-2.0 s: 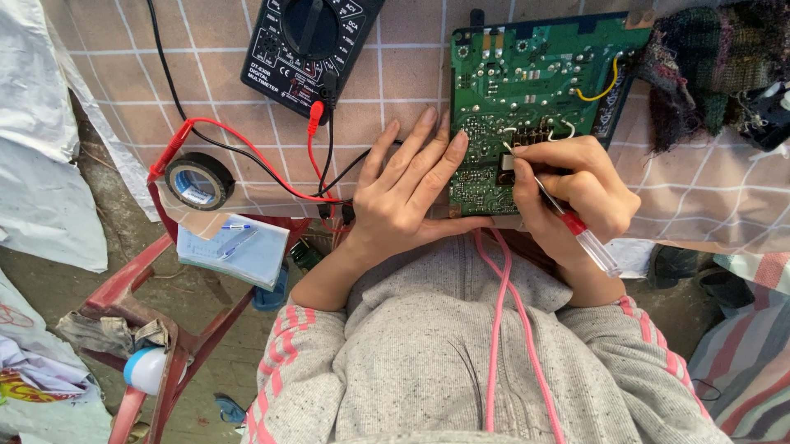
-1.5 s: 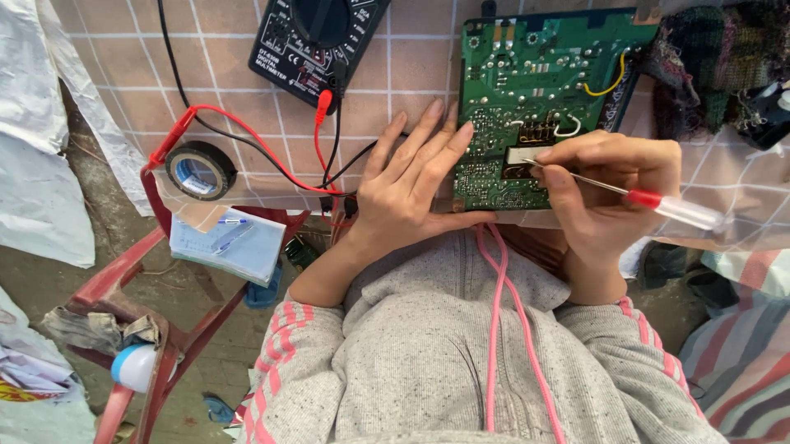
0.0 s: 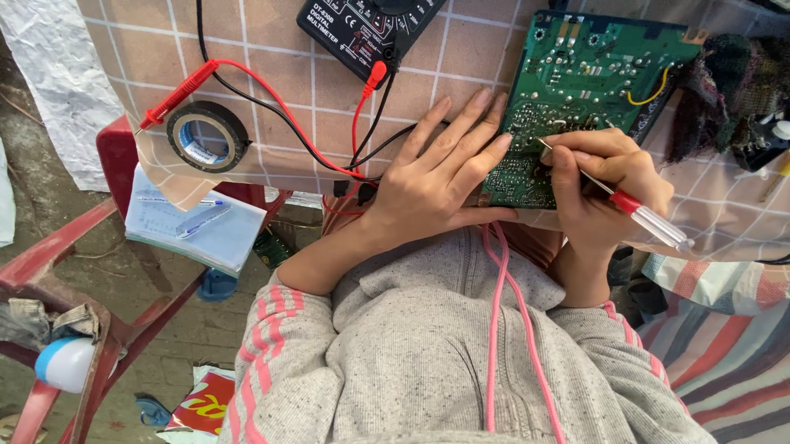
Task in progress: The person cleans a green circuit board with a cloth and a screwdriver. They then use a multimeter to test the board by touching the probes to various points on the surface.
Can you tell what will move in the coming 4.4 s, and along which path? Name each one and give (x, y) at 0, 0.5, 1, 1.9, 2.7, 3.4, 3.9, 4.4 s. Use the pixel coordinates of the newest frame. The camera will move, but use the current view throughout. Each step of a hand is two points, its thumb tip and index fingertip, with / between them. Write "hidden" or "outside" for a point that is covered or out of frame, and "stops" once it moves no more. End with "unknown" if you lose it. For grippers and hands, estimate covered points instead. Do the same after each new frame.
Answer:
screwdriver with clear and red handle: (617, 196) (620, 191) (624, 187) (639, 160) (638, 161) (626, 171) (626, 169) (619, 170)
right hand: (565, 145)/(588, 171) (564, 143)/(588, 170) (567, 139)/(595, 167) (580, 120)/(598, 146) (573, 120)/(595, 147) (565, 131)/(581, 151) (562, 132)/(581, 149) (554, 136)/(570, 153)

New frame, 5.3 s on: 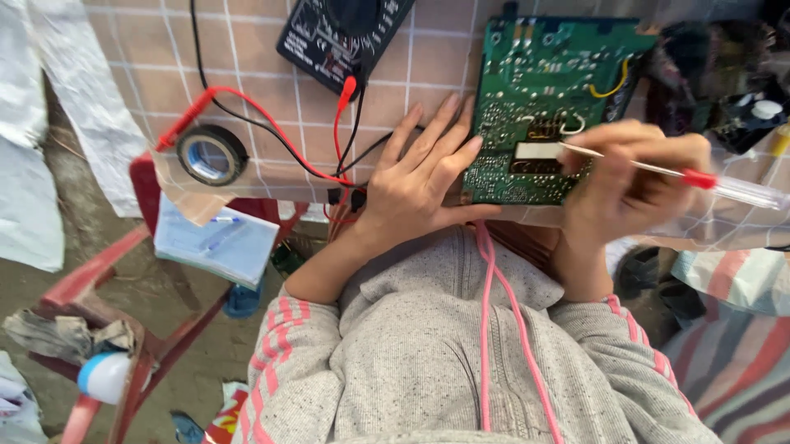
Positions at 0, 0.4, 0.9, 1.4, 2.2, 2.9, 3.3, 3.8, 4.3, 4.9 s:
screwdriver with clear and red handle: (685, 175) (747, 197) (711, 204) (690, 218) (698, 197) (650, 245) (610, 269) (612, 263) (618, 258) (601, 244)
left hand: (512, 209)/(476, 142) (521, 213)/(509, 135) (474, 238)/(446, 230) (542, 216)/(503, 113) (538, 210)/(485, 111) (539, 233)/(480, 111) (541, 216)/(480, 111) (542, 212)/(482, 111) (552, 208)/(496, 99) (556, 212)/(505, 97)
right hand: (626, 148)/(629, 152) (724, 139)/(732, 151) (705, 154)/(699, 149) (688, 175)/(669, 154) (694, 157)/(662, 136) (586, 219)/(601, 221) (575, 225)/(591, 244) (576, 221)/(585, 245) (575, 217)/(578, 246) (564, 216)/(569, 205)

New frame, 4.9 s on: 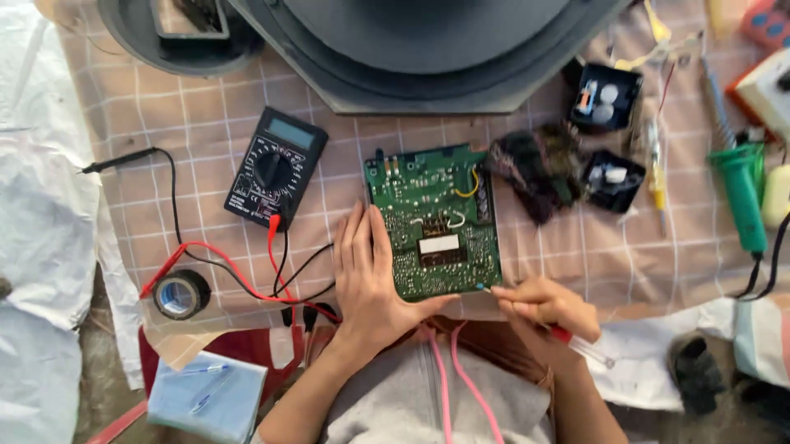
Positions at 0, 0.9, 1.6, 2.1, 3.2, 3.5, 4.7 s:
screwdriver with clear and red handle: (552, 327) (550, 310) (527, 300) (526, 297) (514, 293) (523, 291) (521, 308)
right hand: (510, 306)/(508, 294) (535, 306)/(511, 279) (487, 310)/(489, 288) (497, 289)/(480, 284) (502, 281)/(480, 285) (504, 280)/(482, 285) (487, 291)/(481, 285)

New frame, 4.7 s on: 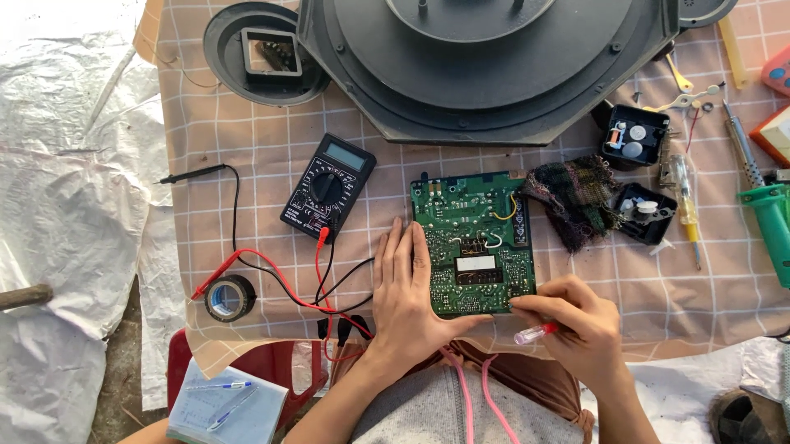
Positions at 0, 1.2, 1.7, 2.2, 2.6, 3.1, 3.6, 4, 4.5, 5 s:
screwdriver with clear and red handle: (557, 326) (570, 360) (549, 353) (550, 353) (549, 354) (610, 385) (579, 358) (579, 359) (600, 343) (590, 337)
left hand: (492, 317)/(417, 227) (493, 318)/(420, 228) (520, 310)/(508, 298) (523, 306)/(514, 305) (521, 302)/(515, 306) (522, 317)/(507, 302) (518, 308)/(511, 304) (516, 308)/(512, 306) (519, 311)/(513, 279) (517, 306)/(515, 280)
right hand: (522, 308)/(517, 301) (539, 326)/(540, 318) (532, 327)/(526, 307) (528, 323)/(525, 308) (526, 320)/(526, 310) (583, 346)/(556, 327) (547, 331)/(543, 325) (552, 332)/(543, 331) (554, 308)/(562, 303) (540, 308)/(549, 315)

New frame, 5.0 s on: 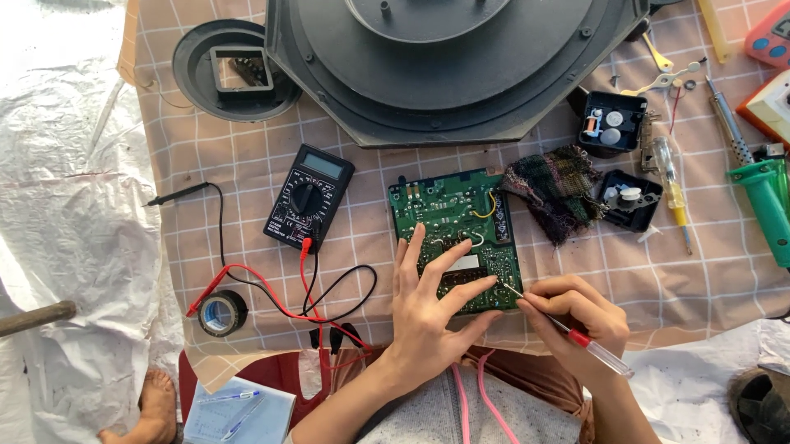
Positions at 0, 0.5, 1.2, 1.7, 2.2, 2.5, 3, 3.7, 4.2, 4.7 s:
screwdriver with clear and red handle: (569, 332) (574, 311) (536, 223) (645, 197) (779, 165) (697, 166) stops
dark knitted cloth: (553, 190) (553, 190) (553, 190) (539, 178) (784, 110) (719, 139) stops
black digital multimeter: (309, 197) (309, 197) (309, 197) (278, 187) (331, 344) (387, 318) (332, 317) (708, 258) (530, 215) (531, 212)
black test probe: (178, 194) (178, 194) (178, 194) (178, 194) (178, 194) (178, 194) (178, 194) (367, 290) (374, 362) hidden
green circuit board: (456, 242) (456, 242) (456, 242) (456, 242) (456, 242) (456, 242) (435, 241) stops
left hand: (498, 304)/(494, 278) (471, 328)/(469, 307) (326, 259)/(242, 210) (303, 241)/(197, 202) outside/(292, 337) (404, 404)/(360, 302) (364, 384)/(309, 313) (512, 440)/(511, 378) (497, 408)/(496, 391) (499, 412)/(494, 378)
right hand: (523, 304)/(532, 311) (544, 272)/(542, 266) (563, 198)/(535, 176) (534, 215)/(542, 189) (763, 155)/outside (608, 238)/(610, 215) (497, 264)/(498, 228) (703, 319)/(685, 289) (555, 234)/(569, 207) (542, 221)/(535, 215)

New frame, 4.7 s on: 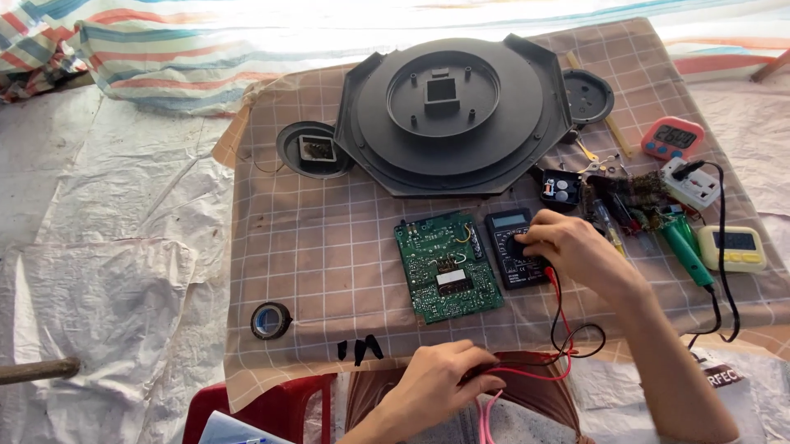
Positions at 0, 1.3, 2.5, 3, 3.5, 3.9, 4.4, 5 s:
black test probe: hidden hidden hidden (433, 339) (391, 330) (375, 347) (347, 319) (412, 335)
left hand: (502, 382)/(497, 363) (502, 290)/(509, 281) (440, 359)/(453, 344) (432, 343)/(451, 299) (408, 348)/(432, 336) (405, 349)/(422, 343) (387, 322)/(394, 337) (466, 361)/(433, 357)
right hand: (524, 249)/(519, 247) (539, 264)/(524, 268) (586, 278)/(576, 278) (479, 374)/(471, 365) (496, 365)/(487, 355) (514, 357)/(495, 338) (524, 371)/(509, 370) (548, 331)/(521, 331)

